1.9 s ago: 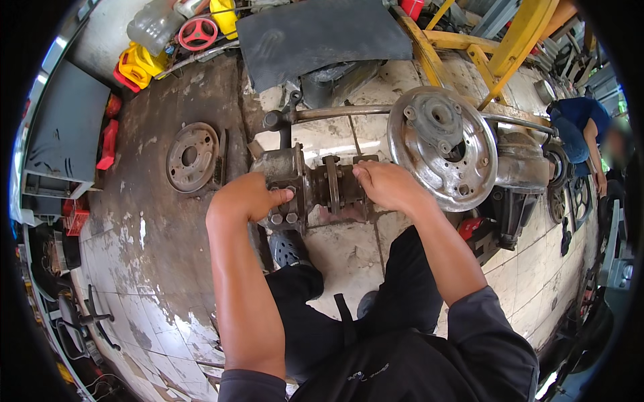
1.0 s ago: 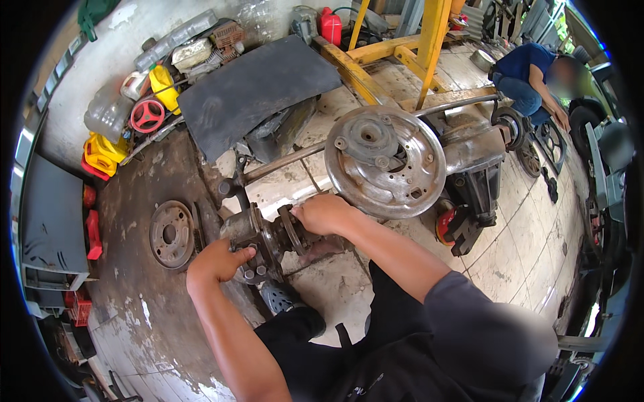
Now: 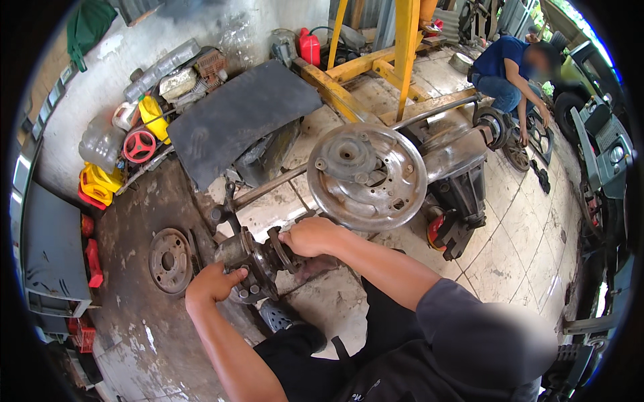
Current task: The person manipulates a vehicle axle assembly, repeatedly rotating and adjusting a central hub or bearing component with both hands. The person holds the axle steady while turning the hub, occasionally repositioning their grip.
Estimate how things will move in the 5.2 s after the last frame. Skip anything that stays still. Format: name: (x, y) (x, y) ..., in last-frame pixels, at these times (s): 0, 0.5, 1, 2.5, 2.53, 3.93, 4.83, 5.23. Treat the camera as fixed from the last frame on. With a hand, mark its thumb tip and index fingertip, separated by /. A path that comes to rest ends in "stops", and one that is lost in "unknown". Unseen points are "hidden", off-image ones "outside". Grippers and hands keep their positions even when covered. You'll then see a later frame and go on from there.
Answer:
right hand: (283, 234)/(299, 239) (286, 228)/(300, 233) (292, 230)/(305, 232) (290, 233)/(306, 240) (290, 233)/(307, 239) (293, 223)/(312, 230) (293, 229)/(301, 232) (293, 228)/(304, 229)

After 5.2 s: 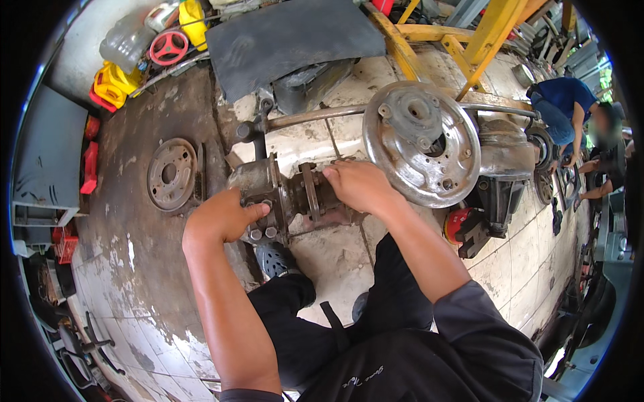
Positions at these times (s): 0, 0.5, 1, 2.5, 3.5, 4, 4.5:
right hand: (330, 172)/(338, 176) (324, 175)/(332, 180) (325, 171)/(337, 184) (333, 181)/(338, 181) (325, 177)/(332, 187) stops

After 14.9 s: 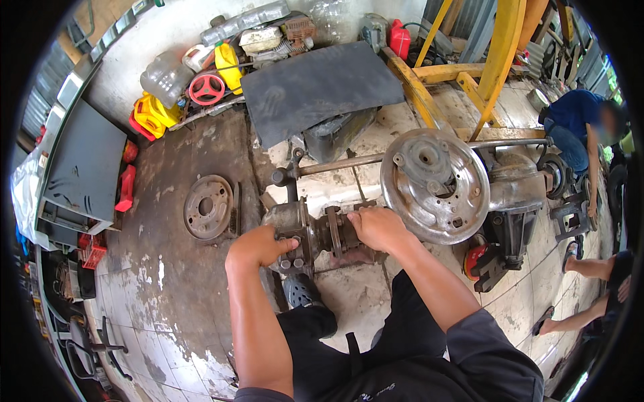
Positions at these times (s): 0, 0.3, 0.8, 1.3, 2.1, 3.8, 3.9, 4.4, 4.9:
right hand: (350, 214)/(360, 224) (351, 215)/(361, 224) (351, 214)/(361, 223) (347, 216)/(356, 225) (345, 214)/(356, 225) (355, 192)/(364, 208) (353, 209)/(362, 220) (348, 216)/(360, 226) (349, 217)/(357, 221)

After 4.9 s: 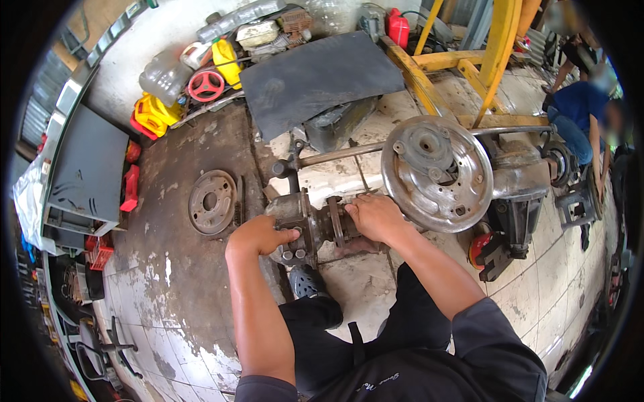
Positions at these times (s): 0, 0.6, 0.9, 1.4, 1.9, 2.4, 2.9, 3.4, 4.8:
left hand: (297, 236)/(269, 230) (296, 237)/(271, 228) (295, 236)/(269, 227) (293, 236)/(265, 226) (294, 236)/(266, 225) (288, 236)/(259, 221) (285, 234)/(256, 224) (290, 236)/(260, 222) (246, 115)/(254, 122)

